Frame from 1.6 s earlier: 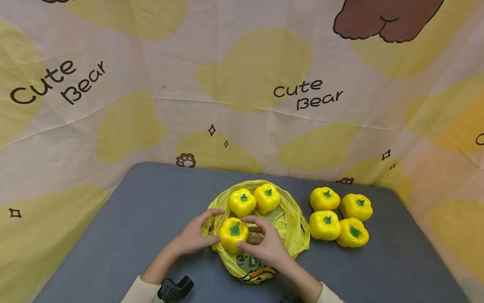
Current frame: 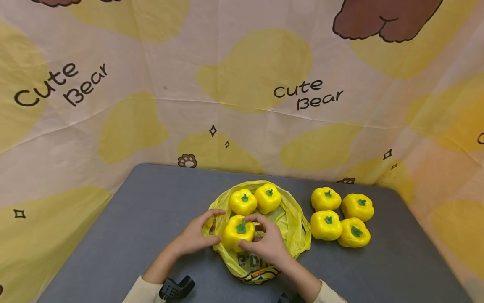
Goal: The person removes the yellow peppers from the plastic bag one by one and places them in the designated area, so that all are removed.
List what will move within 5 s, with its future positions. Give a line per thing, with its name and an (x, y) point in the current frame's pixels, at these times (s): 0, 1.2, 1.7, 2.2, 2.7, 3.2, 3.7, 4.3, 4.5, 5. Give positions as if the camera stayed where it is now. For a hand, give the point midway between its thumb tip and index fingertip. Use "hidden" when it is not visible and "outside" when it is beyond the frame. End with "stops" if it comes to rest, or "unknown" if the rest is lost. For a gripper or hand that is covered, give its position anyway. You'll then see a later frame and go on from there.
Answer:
yellow bell pepper: (238, 233) (284, 211) (305, 218) (319, 234) (325, 250) (321, 252) stops
right hand: (238, 233) (285, 212) (306, 219) (320, 234) (326, 247) (323, 251) (321, 252) (321, 252) (322, 251) (326, 243)

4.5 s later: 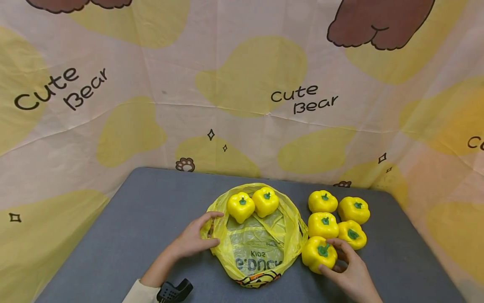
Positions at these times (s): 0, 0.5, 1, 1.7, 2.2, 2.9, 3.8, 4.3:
right hand: (319, 253) (323, 245) (313, 224) (280, 205) (269, 196) (265, 195) stops

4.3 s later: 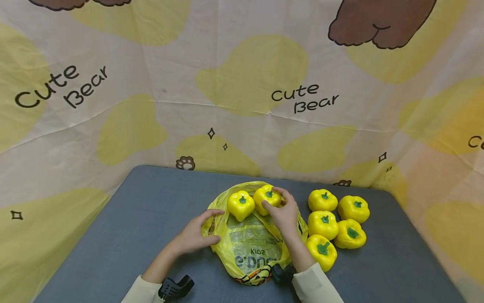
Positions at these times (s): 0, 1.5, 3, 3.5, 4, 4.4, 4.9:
yellow bell pepper: (267, 199) (301, 197) (382, 215) (384, 225) (380, 230) stops
right hand: (265, 195) (302, 194) (383, 209) (387, 221) (383, 226) stops

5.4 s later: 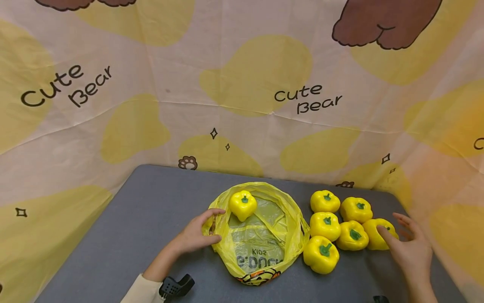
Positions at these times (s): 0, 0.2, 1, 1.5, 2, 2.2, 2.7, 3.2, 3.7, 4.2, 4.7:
right hand: (385, 220) (381, 215) (338, 202) (311, 196) (275, 195) (265, 195) (246, 196) (240, 199) stops

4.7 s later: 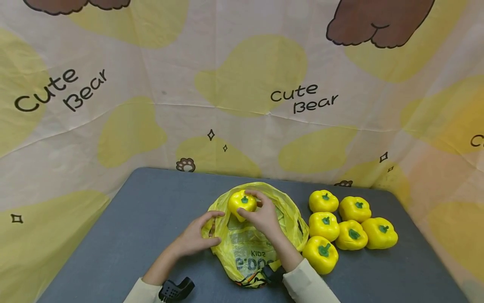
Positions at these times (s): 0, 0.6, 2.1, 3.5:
yellow bell pepper: (242, 205) (248, 203) (331, 225) (357, 265)
right hand: (238, 202) (244, 202) (335, 217) (358, 257)

